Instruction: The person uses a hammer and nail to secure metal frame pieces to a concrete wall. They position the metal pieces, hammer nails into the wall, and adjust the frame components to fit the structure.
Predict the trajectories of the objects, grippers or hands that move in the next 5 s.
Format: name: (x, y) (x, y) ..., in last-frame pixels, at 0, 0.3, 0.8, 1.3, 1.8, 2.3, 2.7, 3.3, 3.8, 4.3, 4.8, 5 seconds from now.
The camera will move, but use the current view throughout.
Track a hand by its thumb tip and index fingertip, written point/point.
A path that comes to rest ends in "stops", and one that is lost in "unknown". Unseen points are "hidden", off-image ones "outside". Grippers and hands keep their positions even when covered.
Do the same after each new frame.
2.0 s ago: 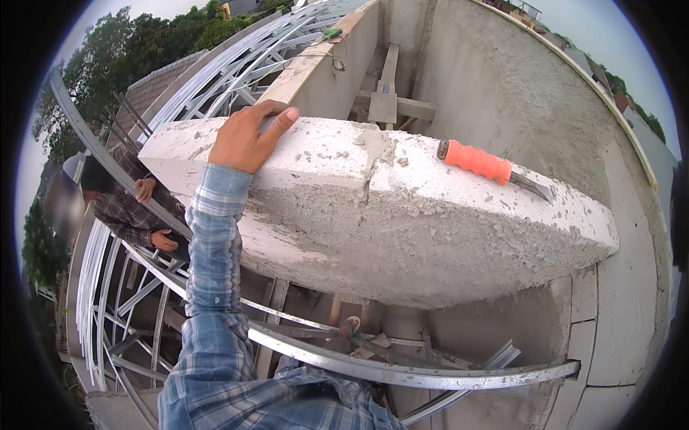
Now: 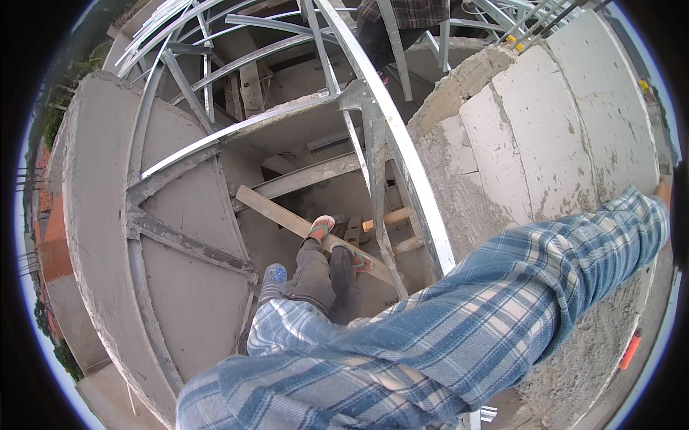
right hand: (473, 365)/(472, 369) (481, 343)/(472, 356) (489, 347)/(480, 364) (493, 344)/(480, 361) (488, 348)/(475, 363) (489, 348)/(476, 364) (486, 347)/(475, 360) (492, 349)/(483, 360) (491, 346)/(483, 358) (488, 341)/(479, 351) (503, 286)/(522, 283) (493, 187)/(518, 174)

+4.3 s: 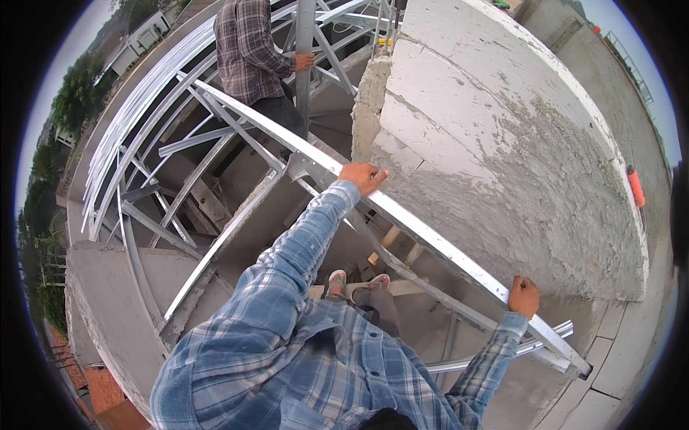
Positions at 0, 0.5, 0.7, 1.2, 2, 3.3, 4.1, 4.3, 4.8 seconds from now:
clean galvanized steel channel: hidden hidden (292, 75) (292, 75) (343, 90) outside outside outside outside
left hand: (388, 174)/(373, 179) (388, 177)/(372, 183) (388, 176)/(376, 181) (381, 176)/(375, 178) (371, 173)/(366, 173) (382, 153)/(372, 148) (375, 142)/(376, 140) (365, 144)/(363, 141) (379, 145)/(377, 142)
right hand: (519, 276)/(519, 289) (490, 232)/(504, 218) (425, 174)/(437, 149) (338, 106)/(354, 83) (358, 99)/(360, 97) outside outside outside outside

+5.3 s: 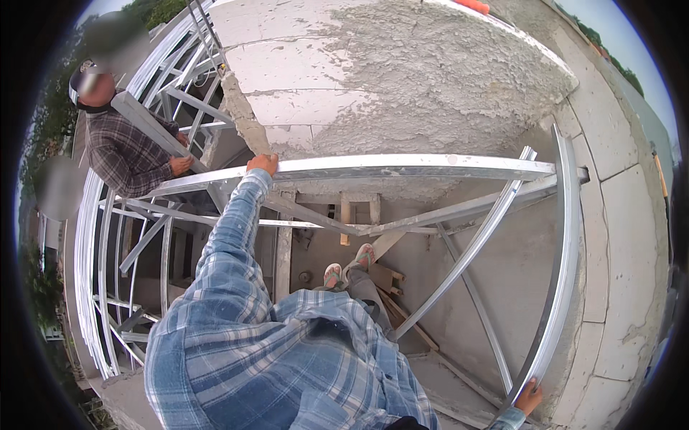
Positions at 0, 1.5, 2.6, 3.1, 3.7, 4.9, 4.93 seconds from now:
clean galvanized steel channel: (566, 269) (587, 262) (595, 224) (588, 220) (590, 232) (589, 242) (589, 240)
left hand: (277, 153)/(270, 161) (506, 183)/(514, 157) (565, 190)/(578, 166) (566, 186)/(575, 169) stops
right hand: (533, 381)/(534, 383) (579, 368)/(587, 363) (588, 356)/(594, 346) (584, 358)/(591, 349) stops

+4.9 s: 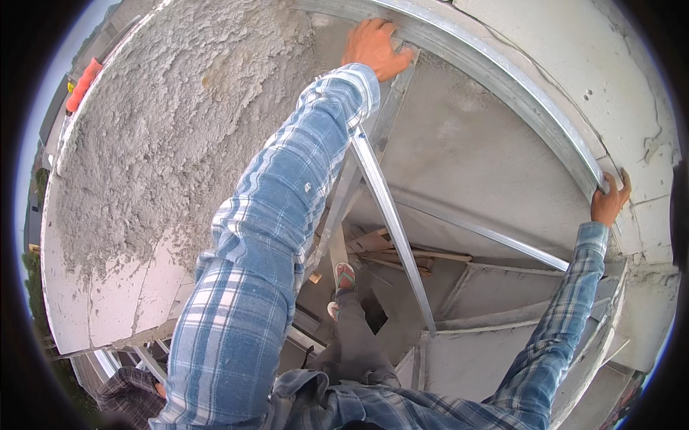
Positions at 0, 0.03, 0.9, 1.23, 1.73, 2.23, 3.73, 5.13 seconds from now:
clean galvanized steel channel: (501, 75) (499, 73) (516, 75) (508, 77) (525, 87) (459, 29) (428, 135) (352, 105)
left hand: (400, 50)/(389, 20) (400, 48)/(388, 19) (271, 202)/(250, 194) (275, 202)/(254, 195) (279, 208)/(258, 201) (275, 226)/(247, 209) (221, 311)/(219, 307) (252, 362)/(221, 341)
right hand: (603, 183)/(603, 168) (602, 182)/(602, 167) (604, 152)/(605, 147) (604, 160)/(604, 156) (613, 185)/(612, 164) (598, 181)/(603, 172) (469, 271)/(474, 266) (403, 317)/(389, 313)

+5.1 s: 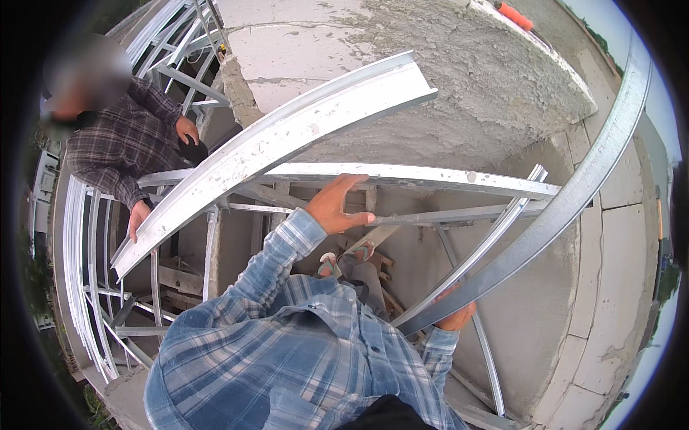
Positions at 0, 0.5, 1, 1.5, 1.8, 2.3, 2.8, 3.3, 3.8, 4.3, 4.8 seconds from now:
clean galvanized steel channel: (565, 204) (563, 167) (597, 397) outside outside outside outside outside outside outside hidden
mortar-stained steel channel: (253, 150) (253, 150) (253, 150) (253, 150) (253, 150) (253, 150) (253, 150) (253, 150) (237, 170) (359, 136) (493, 278)
left hand: (371, 214)/(366, 179) (381, 208)/(378, 181) (376, 174)/(380, 146) (385, 157)/(375, 127) (390, 162)/(378, 131) (389, 154)/(380, 127) (386, 162)/(376, 136) (385, 180)/(385, 160) (371, 183)/(368, 157) (382, 176)/(376, 155) (380, 173)/(373, 153)
right hand: (470, 295)/(450, 290) (524, 228)/(500, 233) (580, 379)/(579, 368) outside outside outside outside (460, 251)/(495, 219) (268, 184)/(246, 144) (345, 179)/(325, 138) (506, 305)/(518, 266)

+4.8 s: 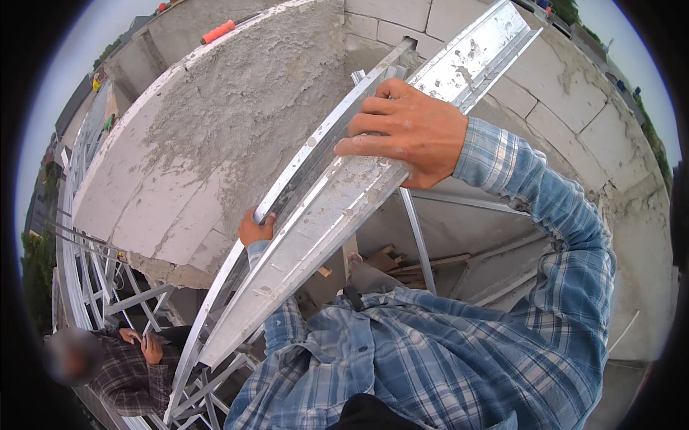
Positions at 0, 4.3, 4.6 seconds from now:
mortar-stained steel channel: (361, 177) (540, 200) (587, 168)
left hand: (273, 215)/(257, 210) (416, 178)/(426, 164) (477, 132)/(479, 129)

